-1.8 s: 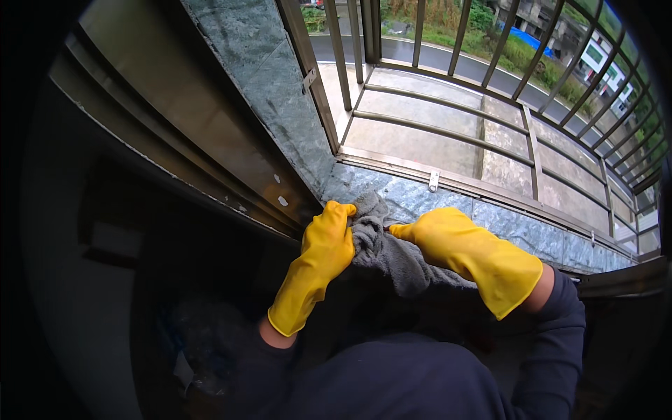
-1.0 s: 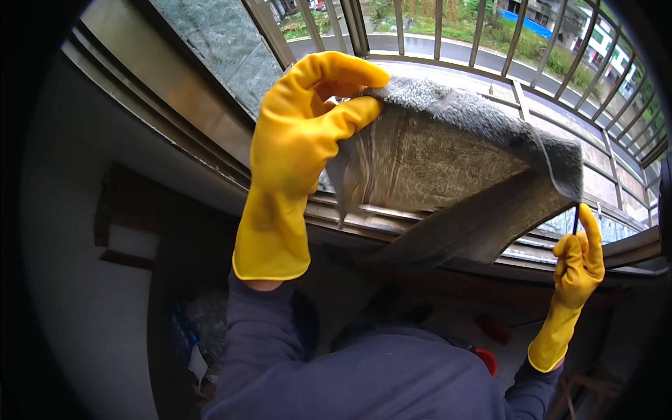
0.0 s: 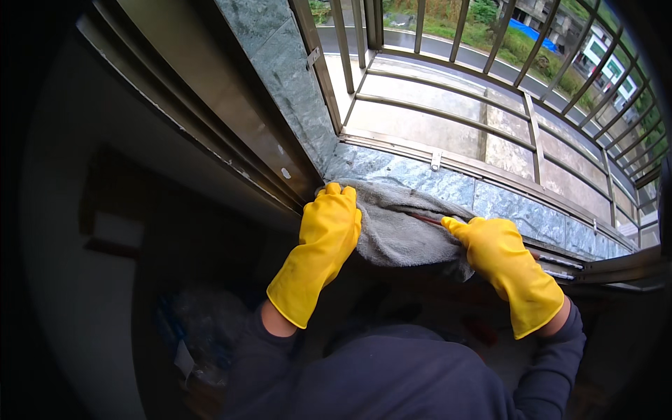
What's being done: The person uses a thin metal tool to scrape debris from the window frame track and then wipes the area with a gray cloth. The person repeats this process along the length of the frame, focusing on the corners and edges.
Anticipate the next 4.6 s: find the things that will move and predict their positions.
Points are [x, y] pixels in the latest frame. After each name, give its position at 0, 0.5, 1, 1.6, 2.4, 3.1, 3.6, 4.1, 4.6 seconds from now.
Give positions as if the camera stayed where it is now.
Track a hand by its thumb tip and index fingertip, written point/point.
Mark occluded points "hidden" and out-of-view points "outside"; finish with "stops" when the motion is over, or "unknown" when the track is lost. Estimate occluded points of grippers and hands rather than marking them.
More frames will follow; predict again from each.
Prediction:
gray cloth: [401, 226] [389, 211] [471, 182] [379, 231] [352, 203] [352, 204] [344, 207] [377, 194] [350, 208]
thin brown scraping tool: [433, 222] [372, 206] hidden hidden hidden [477, 216] [454, 200] [457, 206] [459, 213]
left hand: [357, 212]/[347, 195] [354, 201]/[359, 188] [488, 272]/[505, 258] [365, 258]/[376, 249] [360, 240]/[372, 224] [388, 253]/[393, 235] [388, 252]/[396, 239] [383, 258]/[402, 242] [386, 263]/[395, 251]
right hand: [469, 238]/[447, 221] [386, 223]/[389, 211] [493, 222]/[492, 210] [426, 222]/[402, 210] [384, 212]/[375, 200] [407, 219]/[382, 193] [371, 201]/[360, 193] [424, 200]/[406, 184] [372, 216]/[367, 199]

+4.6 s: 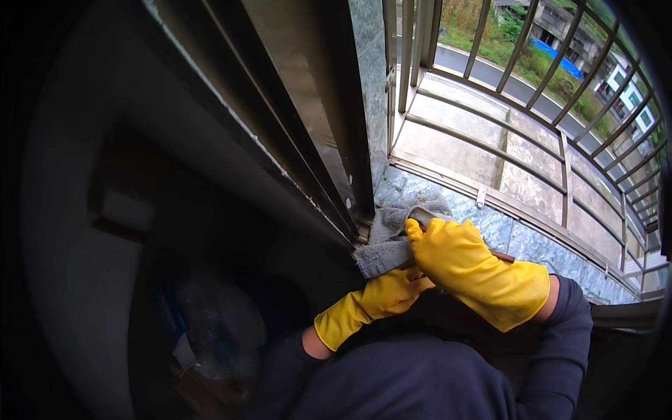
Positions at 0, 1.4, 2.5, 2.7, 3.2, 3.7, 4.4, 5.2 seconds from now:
gray cloth: [394, 236] [410, 217] [406, 211] [428, 214] [419, 215] [416, 220] [415, 223] [386, 230]
thin brown scraping tool: [500, 256] [500, 252] [488, 240] [485, 251] [474, 278] hidden hidden [484, 236]
left hand: [420, 294]/[432, 284] [424, 291]/[441, 282] [423, 288]/[440, 280] [420, 286]/[442, 278] [419, 294]/[427, 269] [420, 285]/[438, 276] [421, 282]/[443, 276] [423, 288]/[438, 280]
right hand: [418, 248]/[412, 230] [430, 244]/[413, 229] [418, 235]/[404, 221] [458, 225]/[449, 207] [402, 247]/[414, 241] [447, 248]/[433, 221] [444, 211]/[431, 190] [426, 245]/[406, 230]

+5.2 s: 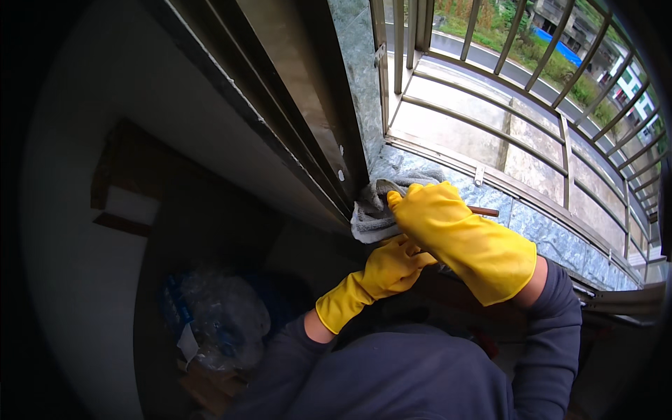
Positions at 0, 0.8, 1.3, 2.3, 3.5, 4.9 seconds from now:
gray cloth: [380, 208] [460, 180] [415, 198] [406, 194] [403, 192] [391, 191]
thin brown scraping tool: [479, 211] [522, 198] [511, 241] hidden hidden [487, 228]
left hand: [419, 266]/[434, 257] [420, 264]/[441, 255] [419, 264]/[431, 255] [418, 265]/[431, 242] [416, 256]/[436, 250] [418, 258]/[429, 255]
right hand: [421, 222]/[400, 207] [524, 190]/[516, 163] [432, 245]/[407, 217] [392, 224]/[400, 218] [426, 208]/[412, 193] [423, 215]/[404, 204]

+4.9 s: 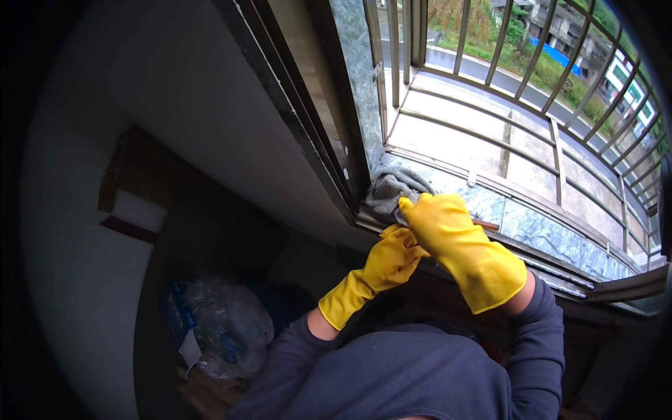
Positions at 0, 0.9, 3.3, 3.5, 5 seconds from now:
gray cloth: [394, 193] [402, 197] [390, 203] [383, 201] [389, 196]
thin brown scraping tool: [483, 225] [524, 166] [489, 222] [473, 210] [466, 187]
right hand: [423, 214]/[406, 205] [436, 163]/[418, 152] [433, 217]/[427, 204] [418, 219]/[415, 206] [400, 214]/[403, 208]

